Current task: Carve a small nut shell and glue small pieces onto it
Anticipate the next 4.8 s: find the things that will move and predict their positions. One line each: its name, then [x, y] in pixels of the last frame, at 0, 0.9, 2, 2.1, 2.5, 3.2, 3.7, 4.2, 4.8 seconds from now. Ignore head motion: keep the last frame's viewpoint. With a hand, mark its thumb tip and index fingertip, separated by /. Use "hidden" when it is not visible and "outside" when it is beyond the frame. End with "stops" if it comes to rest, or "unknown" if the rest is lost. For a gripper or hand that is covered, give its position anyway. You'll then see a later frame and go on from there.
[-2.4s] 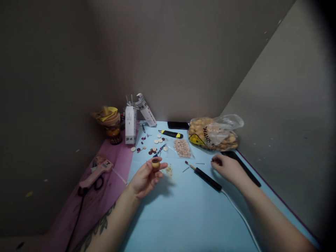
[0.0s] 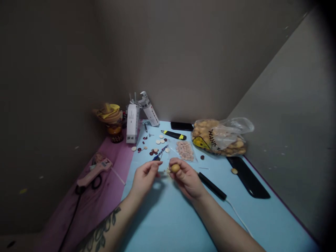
hollow tan nut shell: [175, 168] [166, 171] [168, 172] [167, 172] [167, 173] [166, 172] [157, 164] [158, 162] [164, 173]
black corded rotary tool: [211, 185] [211, 185] [211, 185] [211, 185] [211, 185] [211, 185] [211, 185] [211, 184] [197, 178]
small dark red ring: hidden [170, 170] hidden hidden [171, 173] [171, 172] [209, 165] stops
left hand: [162, 165]/[163, 163] [171, 176]/[171, 163] [171, 178]/[167, 170] [171, 177]/[167, 170] [172, 176]/[167, 172] [170, 175]/[167, 170] [162, 166]/[159, 160] [162, 167]/[157, 160] [171, 179]/[167, 170]
right hand: [177, 170]/[170, 165] [171, 172]/[170, 173] [170, 174]/[175, 169] [171, 174]/[175, 169] [171, 174]/[170, 171] [171, 176]/[168, 172] [208, 165]/[207, 165] [205, 186]/[205, 180] [183, 179]/[186, 179]

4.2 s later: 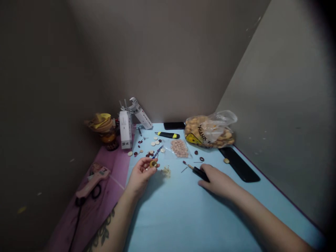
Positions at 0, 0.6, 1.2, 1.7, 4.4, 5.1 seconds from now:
hollow tan nut shell: [153, 164] [160, 173] [145, 171] [145, 172] [145, 172] [155, 162]
black corded rotary tool: [204, 176] [186, 171] [202, 177] [207, 177] [201, 183] [189, 171]
left hand: [157, 168]/[152, 162] [166, 177]/[161, 169] [148, 175]/[147, 164] outside/[212, 251] outside [158, 167]/[154, 162]
right hand: [200, 179]/[200, 174] [177, 175]/[181, 175] [183, 175]/[185, 174] [186, 165]/[184, 166] [186, 169]/[188, 173] [179, 169]/[182, 174]

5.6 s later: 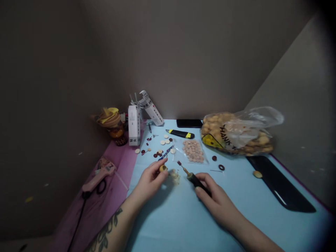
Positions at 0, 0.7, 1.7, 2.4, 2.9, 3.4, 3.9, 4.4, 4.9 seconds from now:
black corded rotary tool: [198, 184] [204, 189] [201, 190] [201, 190] [200, 190] [200, 188] [200, 189] stops
left hand: [167, 171]/[167, 161] [171, 178]/[170, 168] [171, 172]/[167, 169] [171, 172]/[167, 171] [171, 172]/[166, 171] [171, 171]/[166, 170] [171, 173]/[169, 165] [171, 175]/[165, 169] [171, 176]/[163, 168]
right hand: [195, 187]/[193, 181] [203, 193]/[196, 183] [199, 193]/[192, 184] [198, 193]/[191, 184] [197, 193]/[190, 184] [198, 191]/[191, 181] [196, 193]/[190, 183] stops

